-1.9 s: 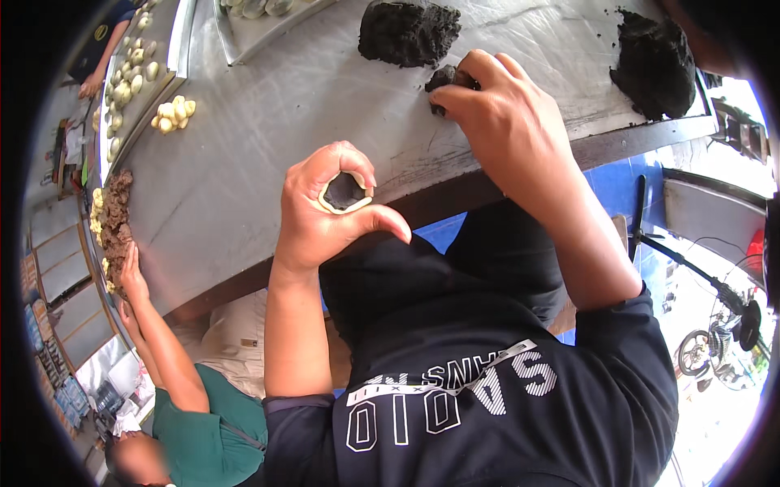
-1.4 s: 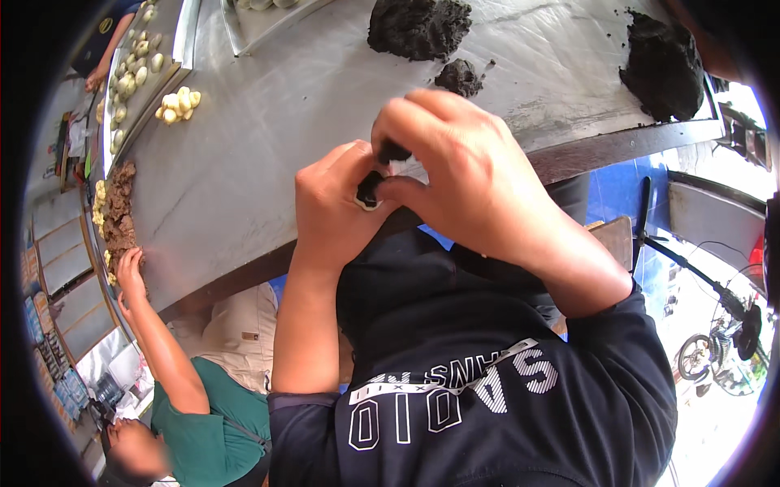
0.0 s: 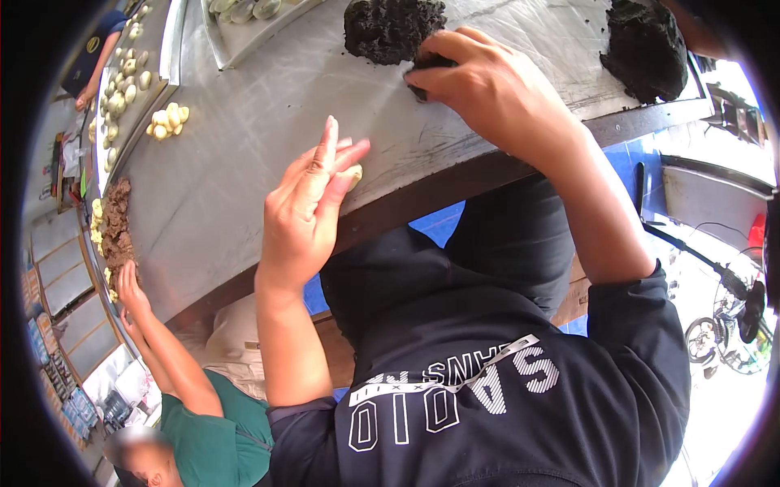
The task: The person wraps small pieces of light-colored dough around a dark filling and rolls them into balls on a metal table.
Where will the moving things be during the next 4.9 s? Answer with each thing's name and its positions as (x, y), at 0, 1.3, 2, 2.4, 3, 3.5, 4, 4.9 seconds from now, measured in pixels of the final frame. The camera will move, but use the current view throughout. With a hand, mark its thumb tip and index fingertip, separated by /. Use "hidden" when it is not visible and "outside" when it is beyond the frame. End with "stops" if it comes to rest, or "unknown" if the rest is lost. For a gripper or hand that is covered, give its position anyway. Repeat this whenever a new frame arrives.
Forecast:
bunch of pale dough pieces: (167, 121) (167, 121) (159, 131) (226, 136) (242, 157) stops
pale dough wrapper: hidden hidden hidden hidden hidden (202, 169) (327, 178) (329, 180)
left hand: (350, 169)/(336, 117) (337, 134)/(321, 142) (147, 120)/(144, 124) (225, 128)/(202, 97) (215, 157)/(204, 152) (206, 171)/(190, 156) (335, 199)/(333, 167) (302, 138)/(289, 137)
right hand: (441, 92)/(415, 71) (447, 116)/(432, 105) (433, 129)/(424, 101) (475, 80)/(449, 63) (456, 121)/(444, 94) (464, 114)/(451, 93) (450, 106)/(431, 77) (453, 131)/(456, 112)

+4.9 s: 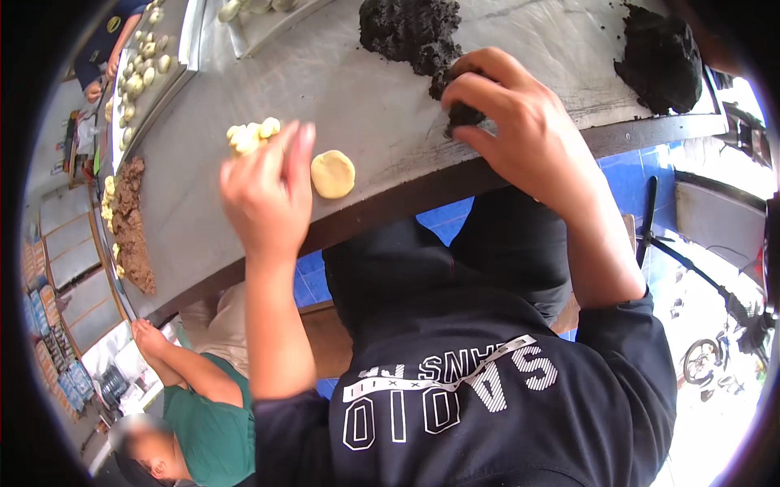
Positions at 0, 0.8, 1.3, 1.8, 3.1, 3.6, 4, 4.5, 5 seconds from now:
lump of dark filling: (408, 28) (408, 28) (408, 28) (408, 28) (408, 28) (393, 25) (384, 45) (402, 74) (344, 69)
pale dough wrapper: (333, 174) (340, 171) (362, 199) (343, 178) (322, 187) (319, 172) hidden hidden hidden
left hand: (308, 132)/(296, 131) (362, 168)/(350, 148) (419, 216)/(377, 178) (330, 171)/(356, 165) (382, 210)/(343, 190) (313, 158)/(345, 156) (304, 146)/(343, 174) (290, 176)/(299, 195) (326, 167)/(320, 178)
right hand: (457, 131)/(460, 112) (381, 177)/(373, 157) (365, 173)/(337, 135) (450, 135)/(449, 133) (436, 76)/(427, 64) (418, 71)/outside (440, 78)/(400, 53) (416, 110)/(374, 79) (354, 89)/(330, 68)

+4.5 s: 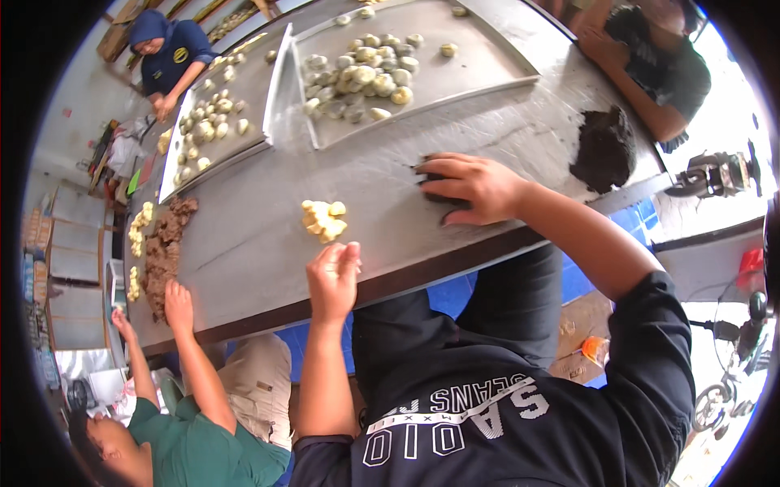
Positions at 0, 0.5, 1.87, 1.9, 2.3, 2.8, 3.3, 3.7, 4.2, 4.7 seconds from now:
lump of dark filling: (444, 187) (403, 176) (451, 131) (439, 134) (396, 198) (375, 197) (449, 166) stops
left hand: (357, 243)/(354, 261) (386, 242)/(373, 252) (366, 238)/(376, 268) (366, 240)/(376, 268) (350, 246)/(361, 272) (336, 247)/(357, 273) (400, 251)/(392, 244) (401, 245)/(393, 213) (393, 257)/(389, 216) (386, 248)/(383, 215)
right hand: (448, 214)/(425, 188) (406, 193)/(393, 173) (443, 141)/(443, 125) (430, 146)/(428, 129) (395, 215)/(386, 199) (374, 215)/(369, 203) (437, 205)/(446, 147) (456, 211)/(453, 186) (441, 227)/(443, 221) (435, 237)/(437, 235)

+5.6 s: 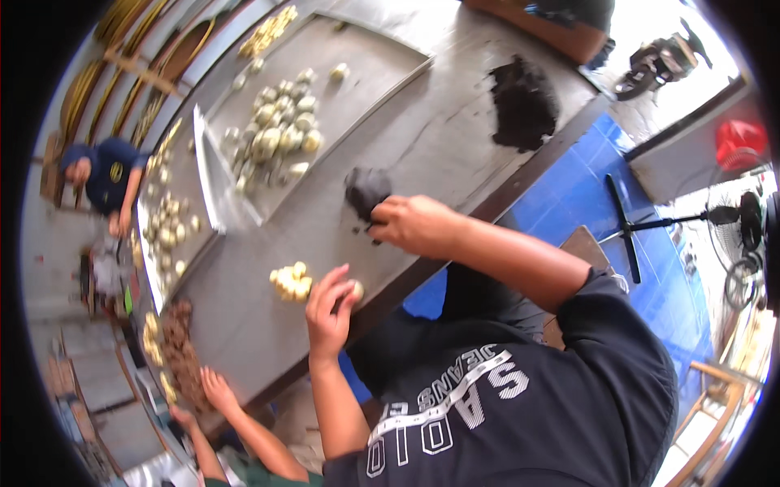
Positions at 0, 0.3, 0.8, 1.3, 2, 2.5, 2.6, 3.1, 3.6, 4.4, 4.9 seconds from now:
pale dough wrapper: (355, 291) (353, 293) (353, 290) (349, 290) (345, 290) (347, 288) (350, 287) (273, 192) hidden hidden hidden
left hand: (354, 295)/(349, 285) (351, 292)/(348, 289) (360, 293)/(349, 290) (364, 267)/(354, 272) (362, 301)/(338, 284) (360, 285)/(335, 264) (369, 280)/(338, 255) (289, 269)/(253, 242) (304, 292)/(296, 284) (345, 287)/(336, 277) (353, 290)/(346, 287)
right hand: (392, 242)/(383, 237) (396, 247)/(379, 246) (385, 259)/(370, 248) (406, 243)/(392, 234) (379, 244)/(370, 238) (396, 238)/(383, 229) (402, 248)/(390, 239) (378, 261)/(372, 257) (393, 277)/(376, 273) (382, 252)/(383, 246) (394, 243)/(390, 235)

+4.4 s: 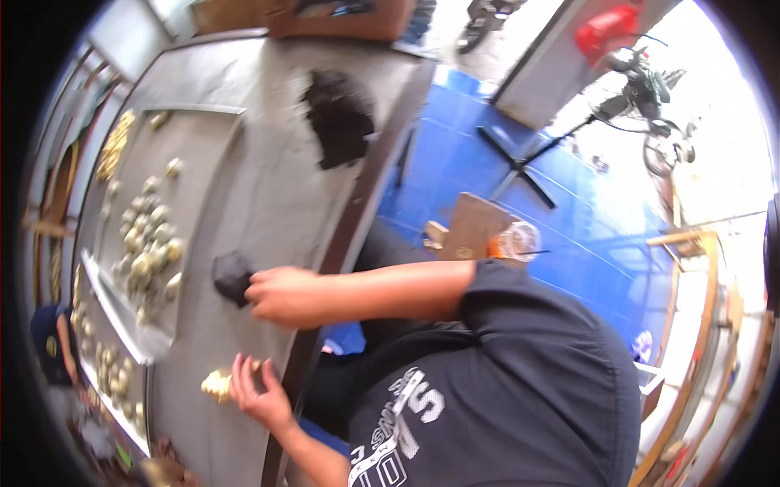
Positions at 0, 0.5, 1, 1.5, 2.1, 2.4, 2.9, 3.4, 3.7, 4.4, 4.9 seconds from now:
pale dough wrapper: (256, 365) (256, 364) (261, 364) (258, 364) (249, 351) (266, 370) (272, 370) (275, 371) (264, 371) (258, 367) (277, 368)
left hand: (261, 363)/(250, 359) (266, 365)/(262, 364) (218, 313)/(224, 320) (253, 368)/(241, 367) (244, 363)/(232, 347) (278, 355)/(261, 357) (291, 351)/(262, 356) (308, 363)/(282, 360) (270, 371)/(272, 357) (268, 356)/(259, 353) (312, 356)/(275, 360)
right hand: (274, 319)/(272, 313) (277, 308)/(270, 303) (281, 300)/(277, 295) (294, 297)/(280, 287) (266, 353)/(253, 346) (278, 367)/(265, 364) (294, 376)/(275, 377) (269, 333)/(248, 330) (278, 312)/(269, 310) (267, 318)/(253, 311) (290, 361)/(278, 353)

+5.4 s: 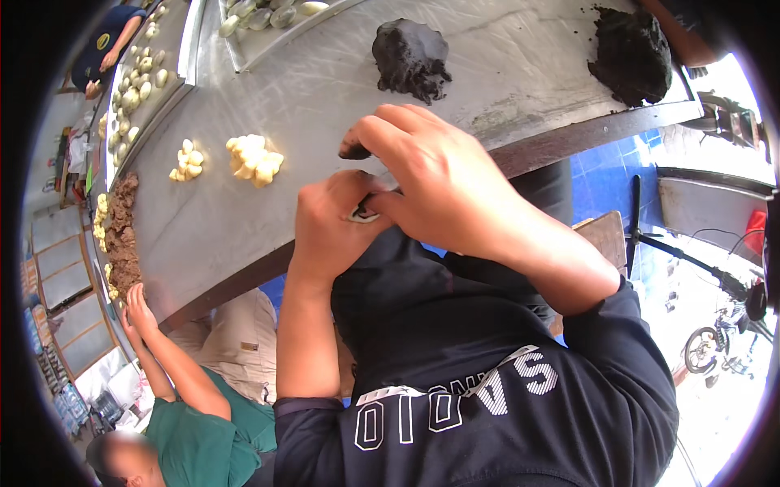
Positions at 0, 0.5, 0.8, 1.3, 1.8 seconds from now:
pale dough wrapper: (363, 211) (342, 199) (313, 188) (307, 191) hidden
left hand: (394, 205)/(374, 194) (402, 205)/(369, 198) (357, 206)/(326, 191) (278, 158)/(303, 189) (317, 165)/(340, 197)
right hand: (382, 191)/(367, 146) (394, 99)/(396, 90) (394, 141)/(399, 133) (386, 144)/(397, 142) (693, 325)/(695, 316)

